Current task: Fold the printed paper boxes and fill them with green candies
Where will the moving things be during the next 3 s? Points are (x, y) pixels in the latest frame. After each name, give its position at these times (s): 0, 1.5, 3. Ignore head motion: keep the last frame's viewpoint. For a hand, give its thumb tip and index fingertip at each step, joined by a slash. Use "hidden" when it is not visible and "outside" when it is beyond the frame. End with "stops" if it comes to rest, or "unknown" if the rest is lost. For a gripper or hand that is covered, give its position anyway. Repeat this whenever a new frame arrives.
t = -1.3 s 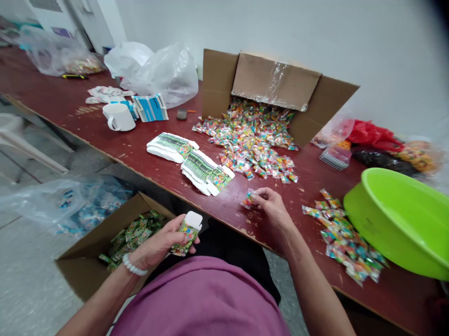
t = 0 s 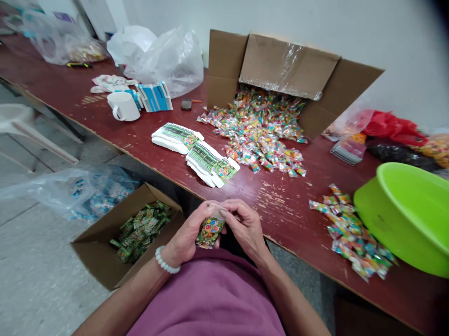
green printed paper box: (224, 169) (224, 169) (221, 219)
left hand: (215, 206)/(223, 208) (211, 205)/(218, 200) (214, 209)/(228, 211)
right hand: (221, 213)/(218, 211) (202, 247)/(207, 204) (234, 192)/(235, 192)

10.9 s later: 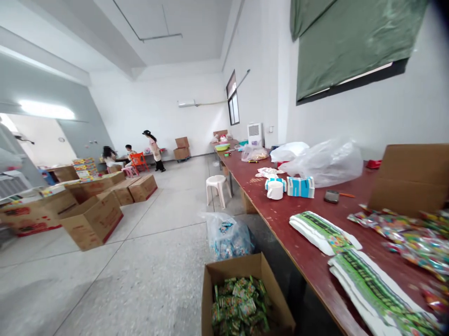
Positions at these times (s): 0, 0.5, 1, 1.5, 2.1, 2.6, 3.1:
green printed paper box: (432, 332) (432, 332) (432, 332) (424, 328) outside outside outside

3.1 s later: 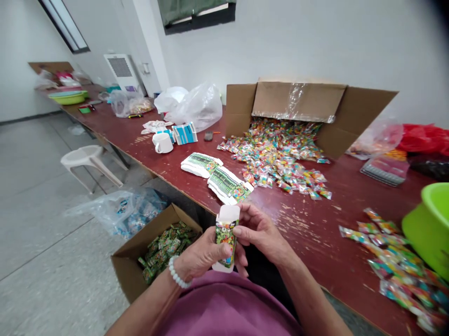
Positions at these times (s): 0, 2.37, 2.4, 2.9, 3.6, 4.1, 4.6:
green printed paper box: (225, 239) hidden hidden hidden (218, 236) (215, 231) (216, 246)

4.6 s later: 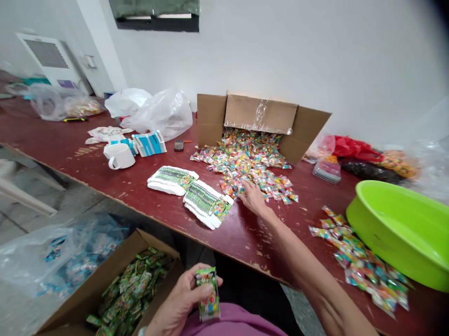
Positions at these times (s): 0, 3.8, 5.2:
green printed paper box: (221, 207) (220, 211) (218, 305)
left hand: (213, 282)/(211, 274) (133, 256)/(126, 251) (225, 309)/(243, 288)
right hand: (240, 194)/(239, 182) (221, 214)/(228, 196) (221, 251)/(217, 247)

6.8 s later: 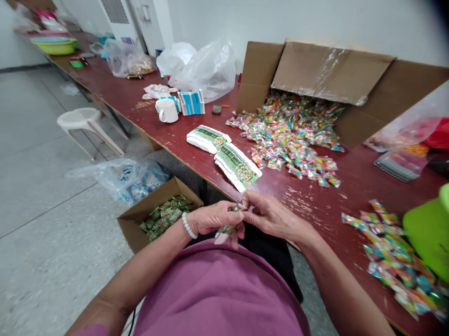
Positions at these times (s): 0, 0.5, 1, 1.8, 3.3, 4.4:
green printed paper box: (231, 222) (231, 200) (232, 196) (233, 216) stops
left hand: (246, 217)/(248, 225) (247, 209)/(244, 213) (235, 197)/(222, 182) (237, 202)/(232, 195) (233, 198)/(235, 199) (239, 214)/(245, 202)
right hand: (239, 214)/(245, 213) (240, 195)/(244, 207) (236, 196)/(242, 184) (240, 199)/(240, 198) (249, 174)/(242, 170) (260, 183)/(259, 185)

